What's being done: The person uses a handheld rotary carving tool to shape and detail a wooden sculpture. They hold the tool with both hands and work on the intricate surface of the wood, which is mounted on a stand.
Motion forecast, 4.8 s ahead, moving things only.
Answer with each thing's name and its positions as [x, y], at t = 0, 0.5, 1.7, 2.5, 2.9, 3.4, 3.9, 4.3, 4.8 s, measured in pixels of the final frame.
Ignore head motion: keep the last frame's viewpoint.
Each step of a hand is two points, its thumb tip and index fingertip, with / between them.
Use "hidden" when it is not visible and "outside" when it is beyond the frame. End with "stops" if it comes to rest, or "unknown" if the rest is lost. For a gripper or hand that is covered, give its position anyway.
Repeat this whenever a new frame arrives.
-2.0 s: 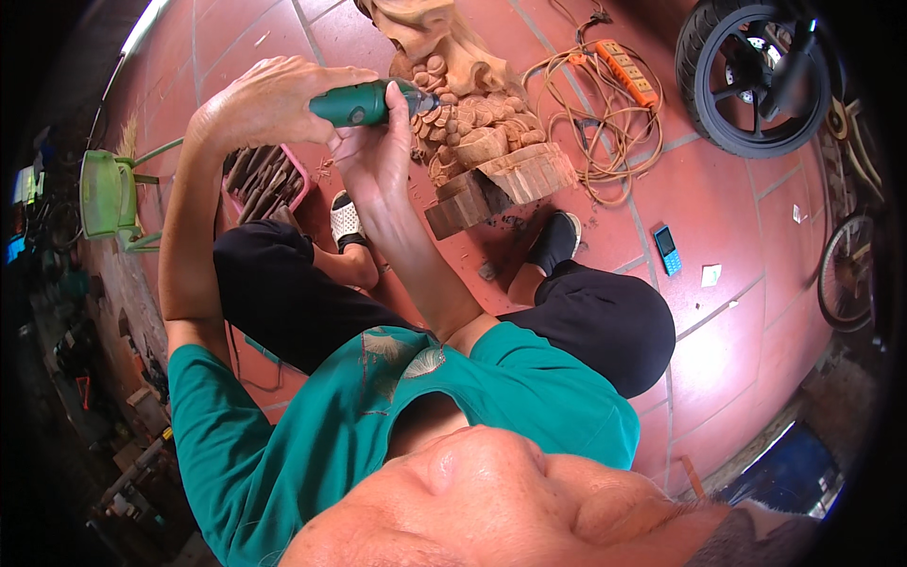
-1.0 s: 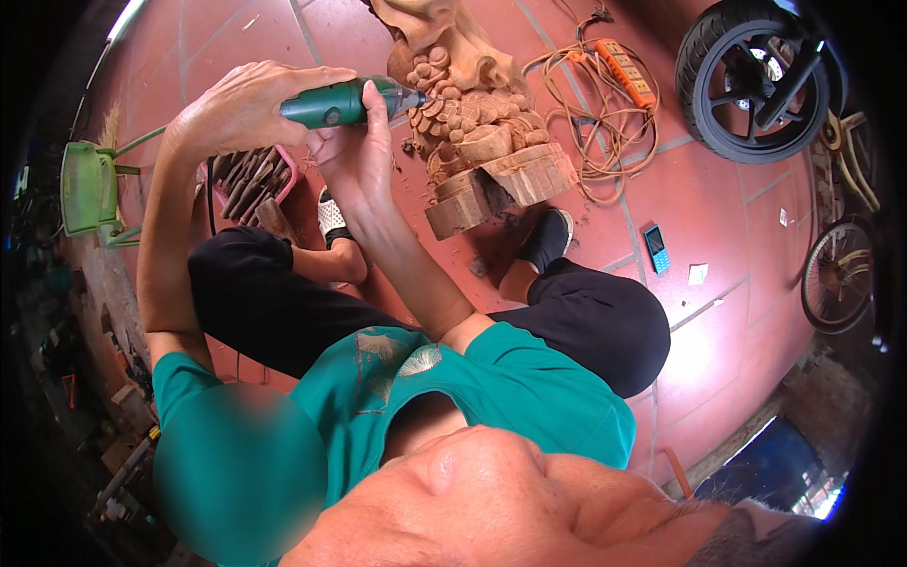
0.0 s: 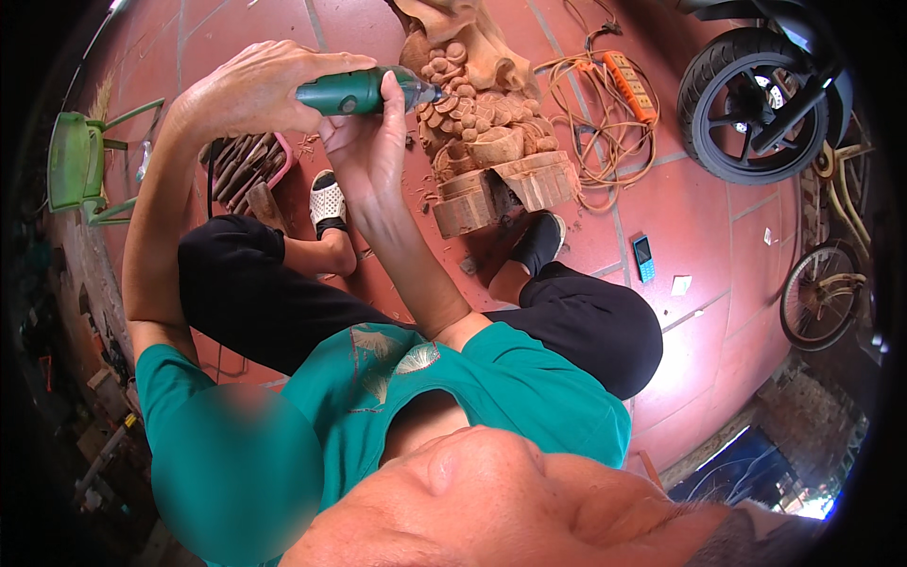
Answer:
green rotary carving tool: [357, 91] [362, 89] [343, 138] [365, 137] [367, 130] [373, 128] [370, 133] [365, 135] [355, 139]
left hand: [314, 121]/[375, 62] [317, 119]/[375, 61] [307, 176]/[343, 109] [331, 169]/[370, 102] [331, 156]/[374, 93] [335, 158]/[379, 91] [331, 156]/[375, 91] [329, 157]/[369, 97] [327, 162]/[355, 104]

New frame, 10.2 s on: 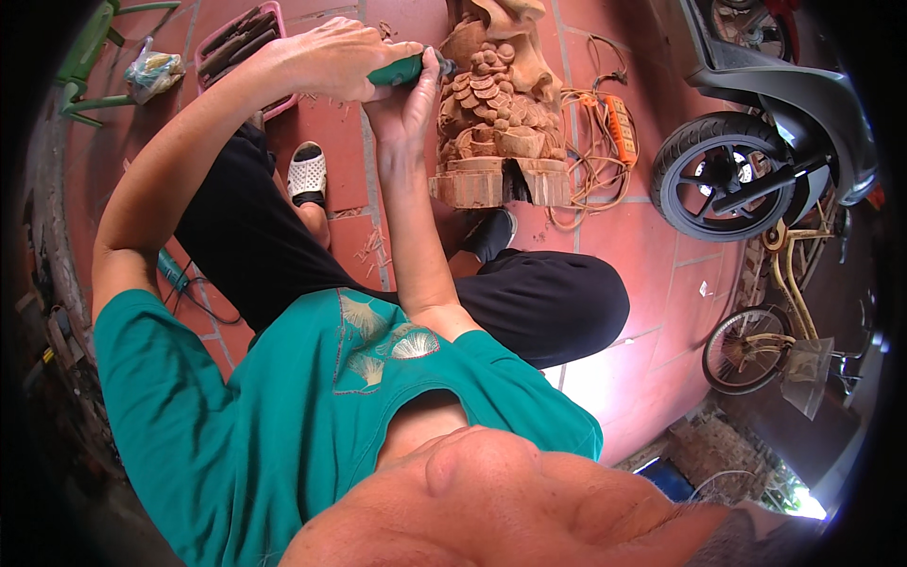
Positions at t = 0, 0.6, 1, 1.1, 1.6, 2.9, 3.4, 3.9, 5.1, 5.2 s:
green rotary carving tool: [402, 69] [400, 66] [397, 67] [395, 68] [395, 69] [391, 74] [387, 78] [394, 80] [386, 85] [386, 86]
left hand: [366, 78]/[417, 43] [360, 76]/[419, 39] [356, 76]/[414, 41] [355, 77]/[414, 41] [355, 80]/[410, 47] [341, 85]/[404, 51] [338, 89]/[405, 52] [349, 90]/[412, 55] [343, 100]/[400, 61] [343, 100]/[400, 62]
right hand: [434, 51]/[406, 43] [432, 49]/[411, 42] [429, 51]/[407, 44] [427, 52]/[406, 44] [424, 53]/[402, 47] [422, 57]/[400, 49] [419, 59]/[398, 52] [425, 59]/[407, 55] [417, 65]/[394, 60] [416, 65]/[394, 60]

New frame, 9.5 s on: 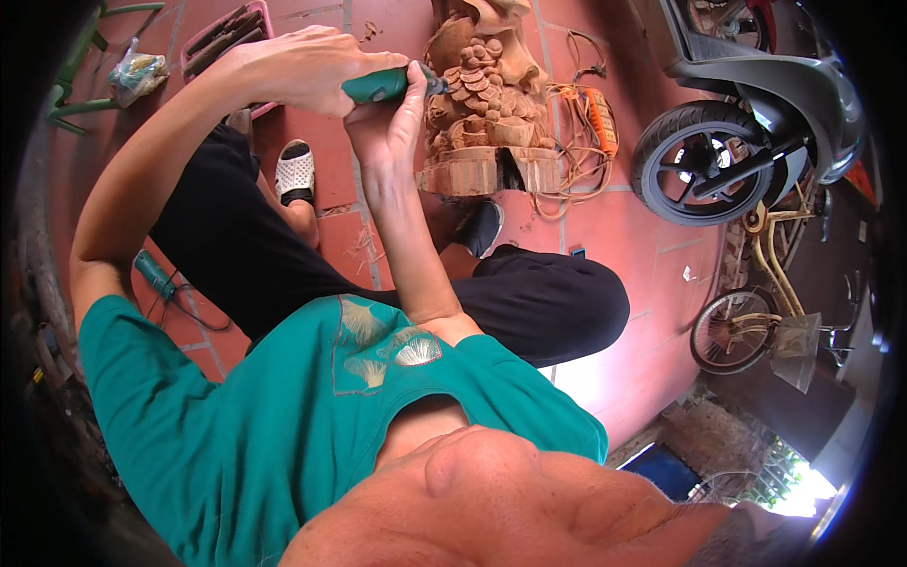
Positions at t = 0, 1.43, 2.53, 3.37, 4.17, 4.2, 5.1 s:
left hand: [334, 95]/[398, 56] [326, 108]/[383, 66] [328, 107]/[387, 66] [321, 108]/[378, 72] stops
right hand: [419, 62]/[395, 56] [403, 75]/[383, 68] [410, 73]/[379, 64] [404, 78]/[379, 69] stops

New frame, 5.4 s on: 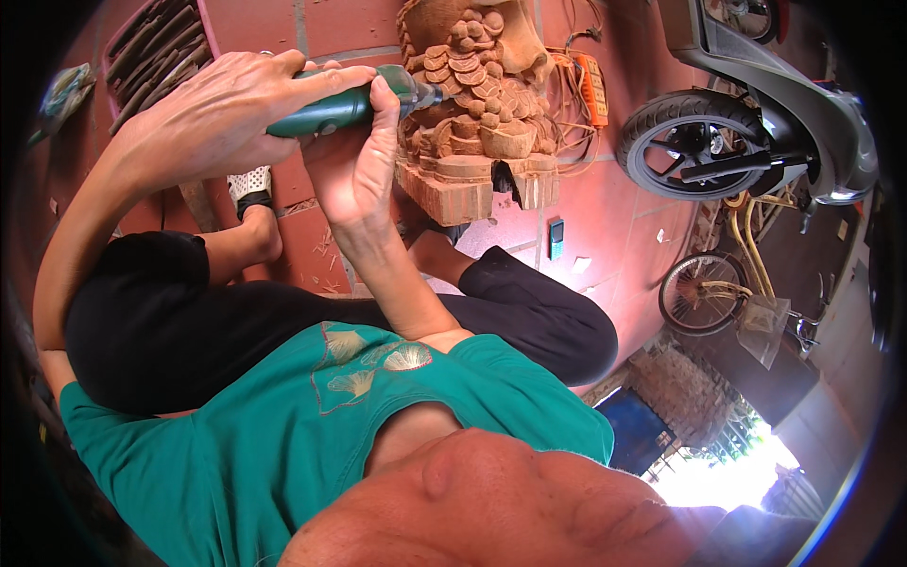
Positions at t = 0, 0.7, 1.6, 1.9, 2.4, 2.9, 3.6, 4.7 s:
left hand: [272, 131]/[354, 66] [282, 129]/[363, 66] [276, 128]/[359, 67] [280, 130]/[364, 68] [289, 122]/[370, 66] [286, 124]/[366, 68] [287, 121]/[365, 64] [265, 130]/[352, 66]

